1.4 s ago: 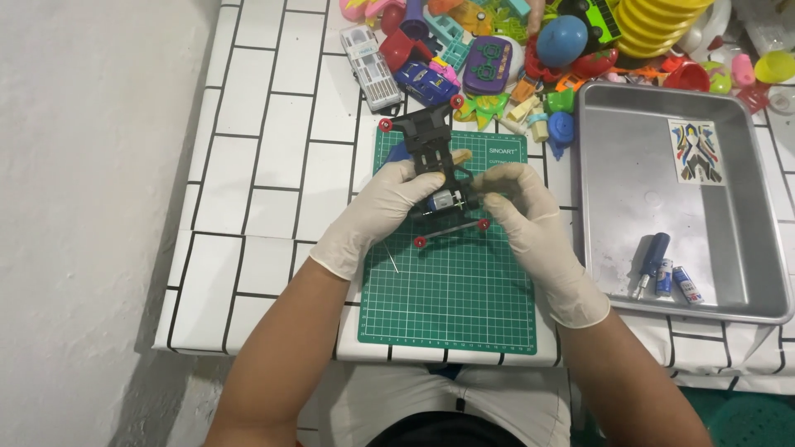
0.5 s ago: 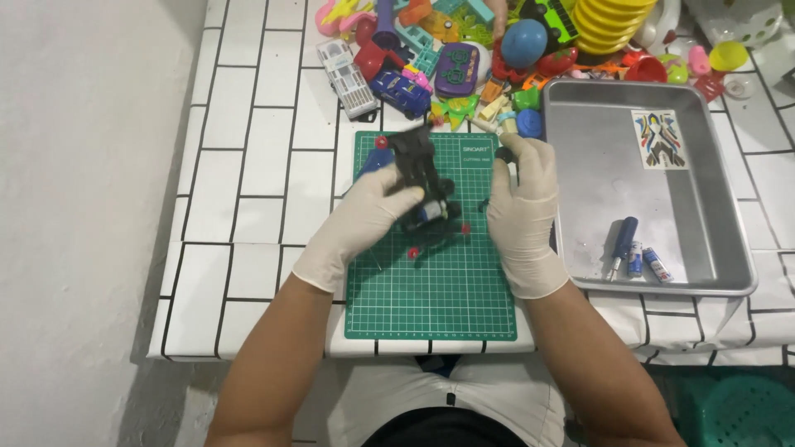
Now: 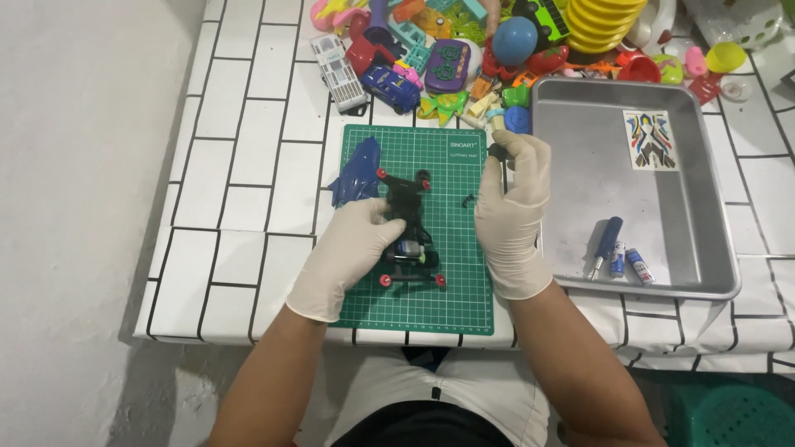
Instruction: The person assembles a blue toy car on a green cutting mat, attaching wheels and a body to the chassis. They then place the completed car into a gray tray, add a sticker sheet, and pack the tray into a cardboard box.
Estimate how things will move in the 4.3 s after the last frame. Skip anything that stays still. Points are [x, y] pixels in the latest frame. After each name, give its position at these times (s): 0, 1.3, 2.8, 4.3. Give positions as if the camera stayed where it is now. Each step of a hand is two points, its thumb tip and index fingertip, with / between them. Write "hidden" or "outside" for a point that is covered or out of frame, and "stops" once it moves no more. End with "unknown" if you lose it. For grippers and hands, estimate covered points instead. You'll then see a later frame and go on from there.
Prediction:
black toy car chassis with red rollers: [409, 231] [416, 209] stops
small black wheel: [498, 151] [484, 155] [442, 168] [439, 172]
thin metal axle rod: hidden [362, 247] [429, 166] [430, 173]
left hand: [420, 224]/[407, 210] [355, 242]/[359, 240] [407, 159]/[423, 160] [420, 166]/[418, 173]
right hand: [495, 159]/[495, 136] [484, 163]/[481, 143] [442, 178]/[446, 155] [441, 182]/[446, 160]

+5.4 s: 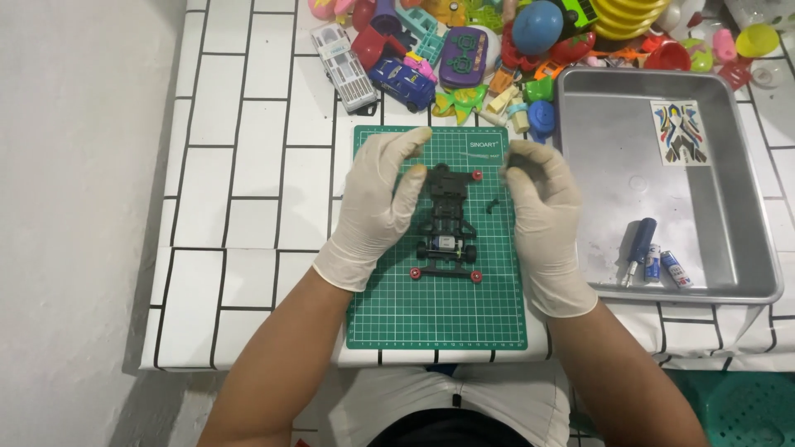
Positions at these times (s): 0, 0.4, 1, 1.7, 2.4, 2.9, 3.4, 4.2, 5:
black toy car chassis with red rollers: [446, 223] [447, 224] [447, 227] [440, 219] [463, 196] [461, 201] [491, 184] [479, 192] [472, 193]
small black wheel: [515, 163] [525, 172] [517, 177] [482, 180] [500, 166] [494, 166] [526, 153] [511, 158] [505, 161]
thin metal axle rod: [487, 158] [487, 168] [487, 180] [468, 182] hidden hidden hidden hidden hidden
left hand: [416, 168]/[429, 131] [443, 203]/[437, 141] [437, 206]/[445, 147] [433, 196]/[441, 128] [455, 190]/[449, 149] [451, 181]/[449, 166] [439, 188]/[442, 164] [446, 174]/[439, 139] [451, 180]/[443, 148]
right hand: [507, 167]/[514, 145] [511, 175]/[508, 154] [500, 175]/[495, 159] [474, 180]/[472, 163] [482, 173]/[493, 156] [469, 180]/[485, 152] [497, 158]/[512, 141] [486, 167]/[500, 144] [480, 169]/[492, 146]

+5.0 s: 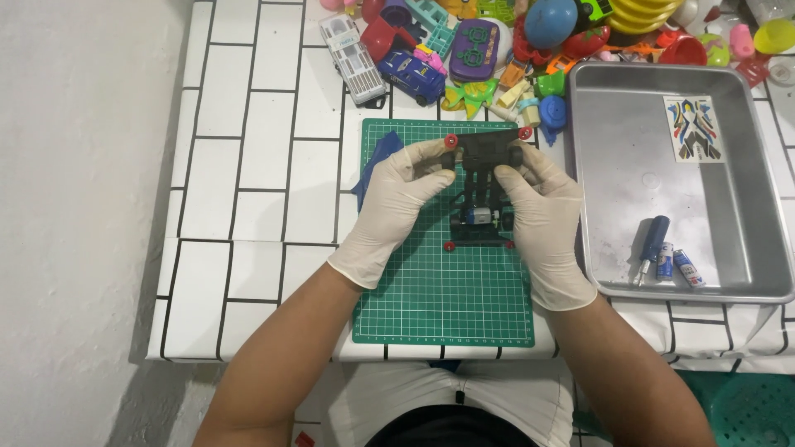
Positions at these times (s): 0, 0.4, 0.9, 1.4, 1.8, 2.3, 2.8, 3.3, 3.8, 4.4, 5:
black toy car chassis with red rollers: [482, 189] [481, 189] [479, 191] [477, 193] [475, 192] [481, 190] [476, 194] [472, 192] [463, 203] [453, 224] [453, 222]
small black wheel: [515, 156] [514, 158] [511, 161] [507, 162] [506, 161] [516, 155] [507, 156] [504, 152] [501, 175] [491, 203] [487, 199]
small black wheel: [448, 159] [447, 161] [444, 164] [446, 166] [447, 165] [457, 157] [453, 154] [448, 151] [454, 160] [454, 178] [454, 177]
left hand: [461, 175]/[453, 142] [459, 179]/[452, 144] [457, 182]/[448, 151] [462, 183]/[452, 154] [462, 182]/[452, 154] [477, 190]/[467, 154] [475, 187]/[471, 170] [467, 182]/[464, 168] [474, 193]/[468, 179] [463, 210]/[459, 208] [468, 208]/[461, 206]
right hand: [491, 164]/[503, 141] [486, 167]/[500, 142] [493, 172]/[510, 145] [489, 170]/[507, 145] [488, 173]/[506, 147] [492, 165]/[506, 141] [492, 168]/[541, 140] [508, 166]/[537, 139] [486, 183]/[490, 142] [463, 201]/[472, 166] [469, 196]/[475, 160]

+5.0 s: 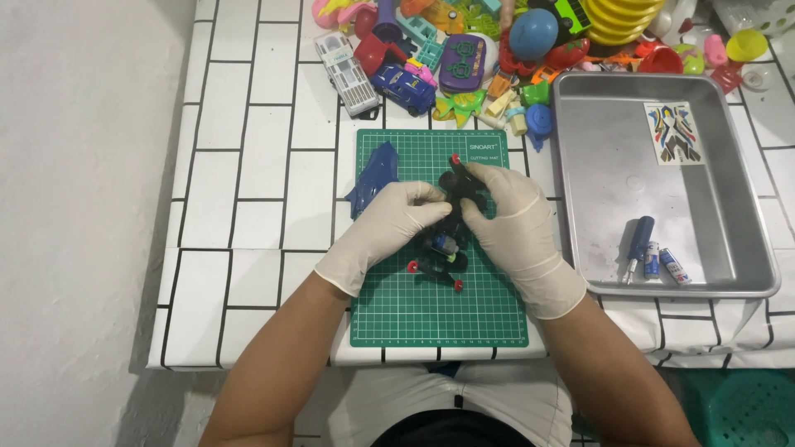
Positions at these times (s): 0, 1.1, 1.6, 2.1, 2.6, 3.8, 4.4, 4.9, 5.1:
black toy car chassis with red rollers: [447, 223] [441, 239] stops
blue toy car body shell: [373, 178] [386, 173] [386, 173] [380, 168] [428, 229] [486, 320] [443, 229] stops
small black wheel: [479, 202] [463, 205] stops
small black wheel: [447, 181] [418, 206] stops
left hand: [461, 211]/[455, 209] [396, 191]/[386, 154] [393, 192]/[377, 139] [386, 192]/[368, 128] [448, 248]/[410, 174] [471, 366]/[465, 300] [443, 278]/[424, 209] [434, 277]/[422, 217] [434, 278]/[425, 221]
right hand: [463, 200]/[467, 165] [495, 177]/[478, 162] [478, 223]/[479, 213] [498, 194]/[492, 165] [459, 279]/[465, 220] [488, 361]/[518, 329] [449, 279]/[465, 223] [457, 279]/[465, 230] [459, 280]/[465, 231]

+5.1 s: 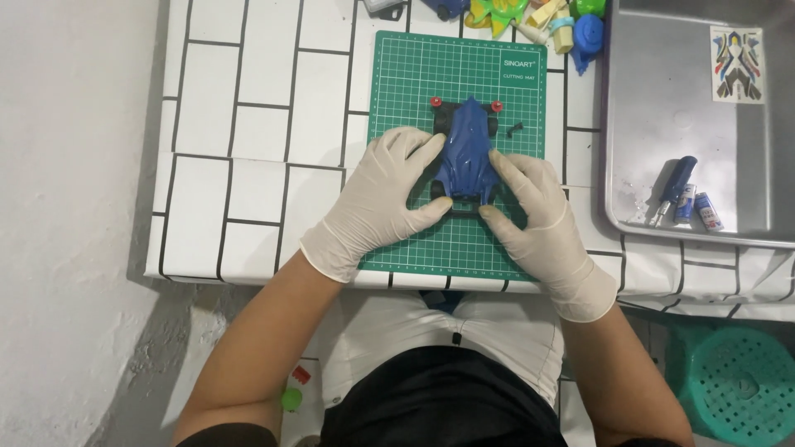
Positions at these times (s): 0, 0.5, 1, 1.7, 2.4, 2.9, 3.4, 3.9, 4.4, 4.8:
black toy car chassis with red rollers: [465, 159] [465, 159] [465, 159] [465, 159] [465, 159] [465, 159] [465, 159] [462, 157] [465, 61] [442, 63]
blue toy car body shell: [467, 153] [466, 154] [466, 155] [464, 156] [464, 157] [464, 157] [466, 159] [463, 150] [469, 56] [447, 61]
small black wheel: [492, 125] [492, 125] [492, 125] [492, 125] [492, 125] [492, 125] [492, 125] [491, 119] [507, 1] [460, 11]
small black wheel: [441, 123] [441, 123] [441, 123] [441, 123] [441, 123] [441, 123] [441, 123] [437, 122] [428, 17] [402, 39]
left hand: [452, 204]/[447, 140] [449, 204]/[446, 142] [450, 202]/[445, 143] [451, 203]/[443, 146] [450, 202]/[443, 146] [451, 203]/[443, 147] [458, 168]/[433, 151] [459, 169]/[439, 152] [494, 56]/[493, 40] [479, 48]/[473, 44]
right hand: [478, 208]/[492, 153] [481, 211]/[489, 156] [481, 210]/[490, 155] [481, 208]/[488, 155] [481, 207]/[489, 154] [479, 209]/[489, 156] [502, 171]/[504, 158] [469, 169]/[487, 161] [475, 85]/[493, 66] [447, 109]/[483, 29]

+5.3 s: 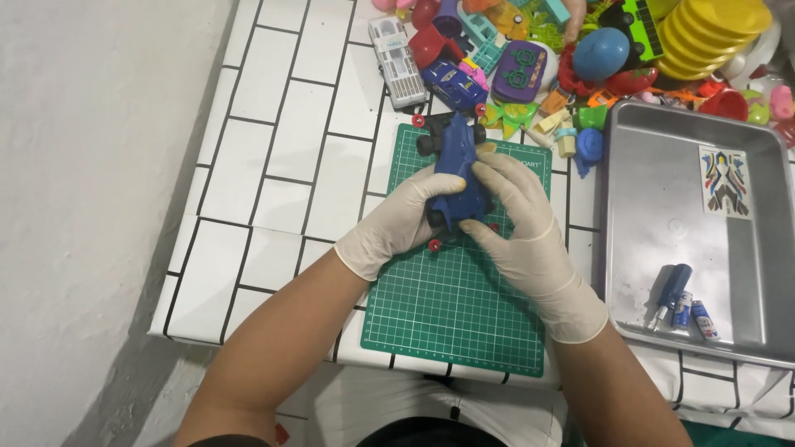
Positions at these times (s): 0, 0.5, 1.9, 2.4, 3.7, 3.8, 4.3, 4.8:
black toy car chassis with red rollers: [456, 178] [454, 179] [456, 178] [456, 180] [453, 171] [450, 168] [458, 175] [450, 162]
small black wheel: [478, 134] [478, 140] [480, 142] [481, 142] [472, 129] [468, 123] [480, 129] [456, 113]
small black wheel: [425, 145] [425, 146] [425, 146] [426, 146] [416, 144] [413, 144] [420, 154] [407, 148]
left hand: [472, 179]/[475, 161] [461, 183]/[470, 166] [463, 182]/[472, 168] [465, 182]/[472, 169] [474, 170]/[477, 147] [473, 173]/[475, 149] [494, 180]/[491, 146] [476, 169]/[471, 157]
right hand: [459, 219]/[473, 162] [460, 224]/[472, 161] [467, 228]/[467, 170] [470, 228]/[468, 169] [482, 199]/[503, 153] [493, 191]/[512, 163] [468, 208]/[476, 194] [552, 167]/[535, 153]

